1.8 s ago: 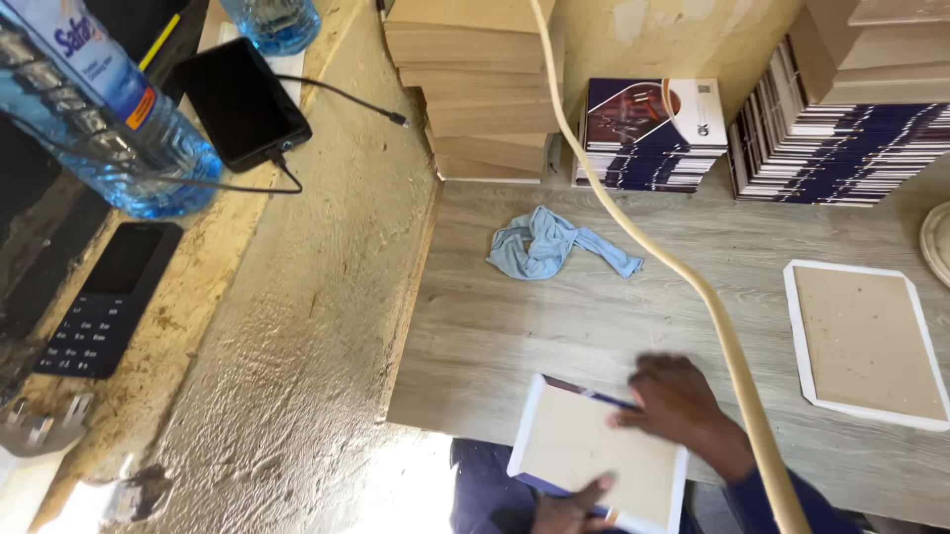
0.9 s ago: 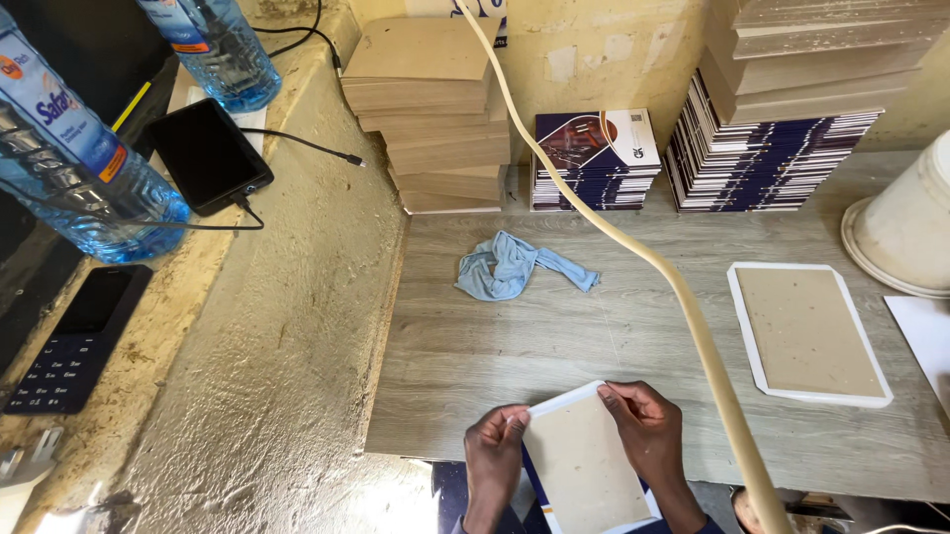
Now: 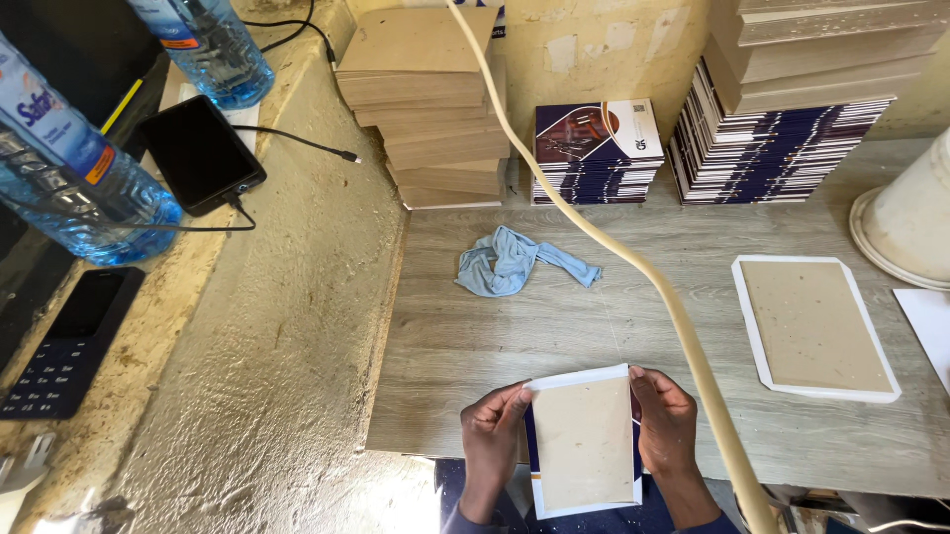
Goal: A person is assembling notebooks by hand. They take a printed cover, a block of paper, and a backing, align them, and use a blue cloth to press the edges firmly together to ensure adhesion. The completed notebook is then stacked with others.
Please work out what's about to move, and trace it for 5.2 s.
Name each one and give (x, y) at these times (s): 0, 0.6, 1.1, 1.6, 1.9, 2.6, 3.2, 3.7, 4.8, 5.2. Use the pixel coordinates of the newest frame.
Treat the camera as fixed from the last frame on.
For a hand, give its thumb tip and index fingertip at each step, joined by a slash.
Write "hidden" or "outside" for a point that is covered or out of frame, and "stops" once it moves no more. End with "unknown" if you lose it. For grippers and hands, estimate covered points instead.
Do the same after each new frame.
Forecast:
blue cloth: (508, 261) (508, 261) (508, 261) (508, 261) (508, 261) (530, 296) (503, 293) stops
cardboard backing with printed cover: (583, 442) (584, 433) (577, 452) (538, 409) (560, 431) (559, 423) (558, 436) (609, 442) (600, 129) (600, 129)
cardboard backing with printed cover: (813, 326) (813, 326) (813, 326) (813, 326) (813, 326) (813, 326) (813, 326) (813, 326) (813, 326) (799, 351)
left hand: (530, 401)/(532, 391) (526, 389)/(541, 398) (533, 394)/(543, 401) (517, 332)/(524, 326) (543, 377)/(531, 338) (528, 377)/(531, 375) (558, 401)/(550, 401) (559, 411)/(564, 402) (795, 407)/(790, 413) (773, 414)/(766, 412)
right hand: (635, 381)/(626, 392) (644, 382)/(634, 392) (636, 401)/(633, 428) (566, 366)/(573, 344) (559, 383)/(577, 391) (559, 362)/(545, 370) (500, 358)/(493, 354) unknown

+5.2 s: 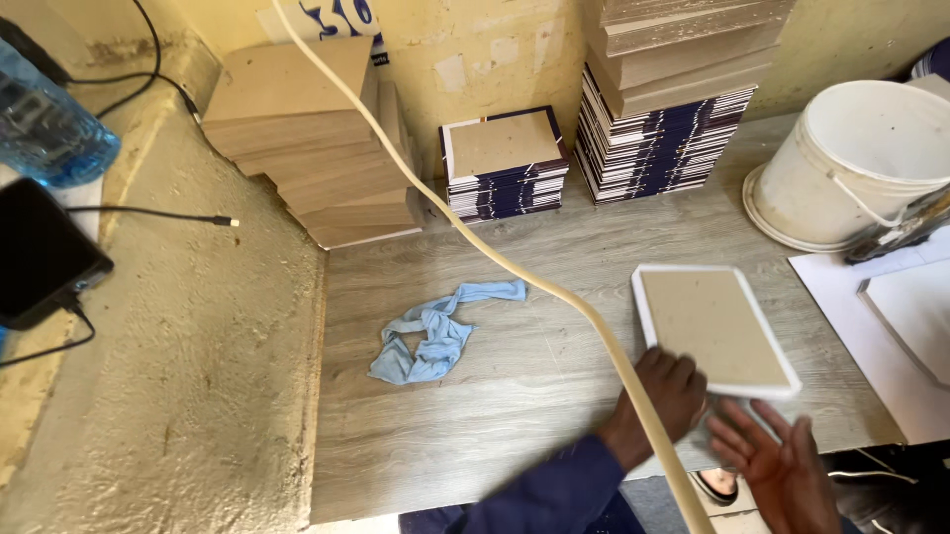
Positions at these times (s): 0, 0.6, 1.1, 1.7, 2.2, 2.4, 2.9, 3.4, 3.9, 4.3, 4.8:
blue cloth: (433, 337) (433, 337) (433, 337) (433, 337) (433, 337) (413, 327) (482, 319) (443, 306) stops
cardboard backing with printed cover: (712, 329) (517, 498) (522, 414) (515, 420) (517, 417) (516, 421) (520, 413) (538, 456) (539, 475) (513, 424) (514, 405)
left hand: (699, 397)/(692, 397) (470, 492)/(454, 482) (479, 392)/(471, 376) (498, 412)/(489, 376) (500, 417)/(490, 375) (498, 419)/(491, 376) (503, 418)/(494, 380) (536, 494)/(524, 502) (498, 467)/(493, 463) (456, 402)/(446, 406) (467, 381)/(460, 372)
right hand: (797, 425)/(765, 413) (573, 464)/(573, 459) (516, 392)/(534, 359) (506, 408)/(507, 379) (515, 395)/(527, 399) (432, 362)/(413, 363) (520, 364)/(509, 380) (546, 406)/(558, 400) (559, 442)/(564, 441) (545, 374)/(572, 377) (479, 400)/(490, 366)

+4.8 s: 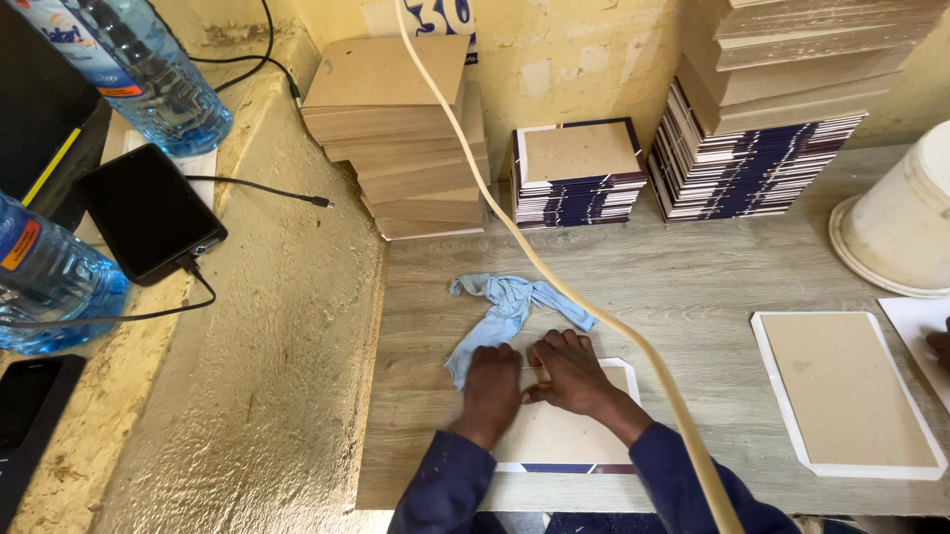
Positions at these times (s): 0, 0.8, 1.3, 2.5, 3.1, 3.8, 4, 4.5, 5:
blue cloth: (506, 307) (506, 307) (512, 301) (573, 304) stops
cardboard backing with printed cover: (564, 420) (562, 422) (564, 425) (570, 482) (564, 466) (573, 471) (578, 474) (570, 464) (578, 473)
left hand: (520, 388)/(515, 379) (532, 414)/(538, 371) (533, 419)/(542, 382) outside (503, 426)/(518, 420) (510, 424)/(512, 416) (516, 425)/(516, 419) (502, 417)/(501, 400) (519, 426)/(527, 438)
right hand: (531, 410)/(544, 376) (558, 427)/(565, 385) (500, 365)/(502, 367) (573, 394)/(580, 347) (599, 404)/(599, 382) (607, 402)/(594, 389) (604, 399)/(596, 392) (609, 392)/(603, 407) (618, 395)/(615, 403)

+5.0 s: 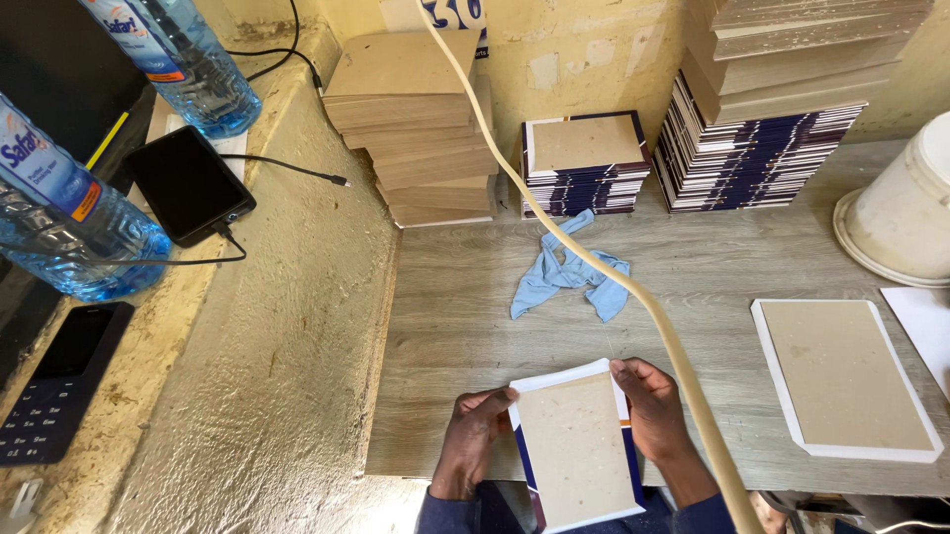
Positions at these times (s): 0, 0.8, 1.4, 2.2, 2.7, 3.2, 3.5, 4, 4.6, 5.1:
blue cloth: (568, 271) (568, 271) (541, 269) (502, 258) stops
cardboard backing with printed cover: (576, 446) (561, 428) (559, 429) (555, 449) (570, 447) (574, 449) (562, 446) (569, 444) (587, 428) (579, 447)
left hand: (519, 399)/(527, 410) (527, 386)/(525, 352) (533, 393)/(531, 370) unknown
right hand: (616, 376)/(614, 384) (563, 382)/(578, 385) (554, 365)/(554, 373) (514, 413)/(523, 380) (598, 384)/(578, 388) (601, 385)/(595, 377) (604, 384)/(585, 370) (611, 380)/(607, 394) (639, 366)/(639, 387) (617, 389)/(621, 418)

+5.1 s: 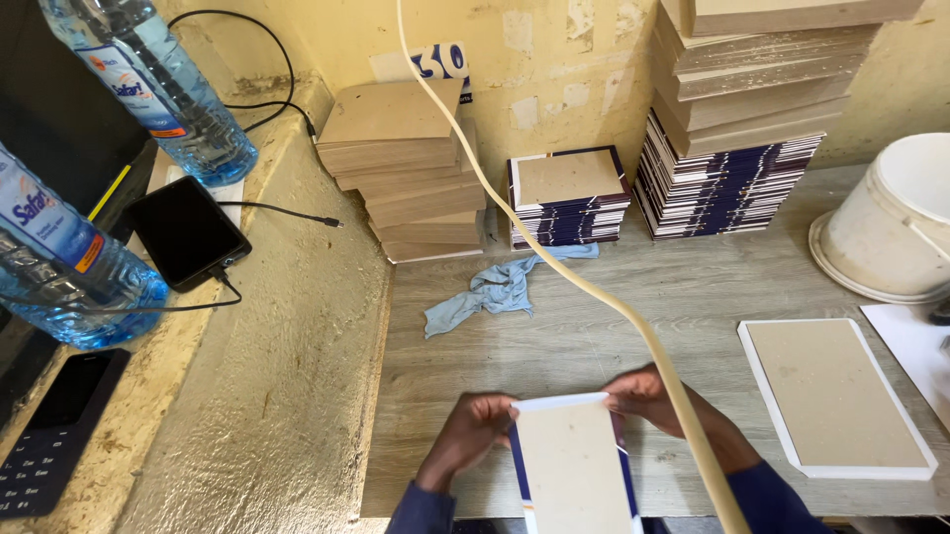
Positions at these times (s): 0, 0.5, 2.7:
cardboard backing with printed cover: (573, 472) (551, 448) (620, 460)
left hand: (522, 419)/(531, 427) (497, 406)/(513, 388) (515, 444)/(526, 435)
right hand: (606, 410)/(613, 440) (551, 405)/(566, 385) (713, 478)/(699, 468)

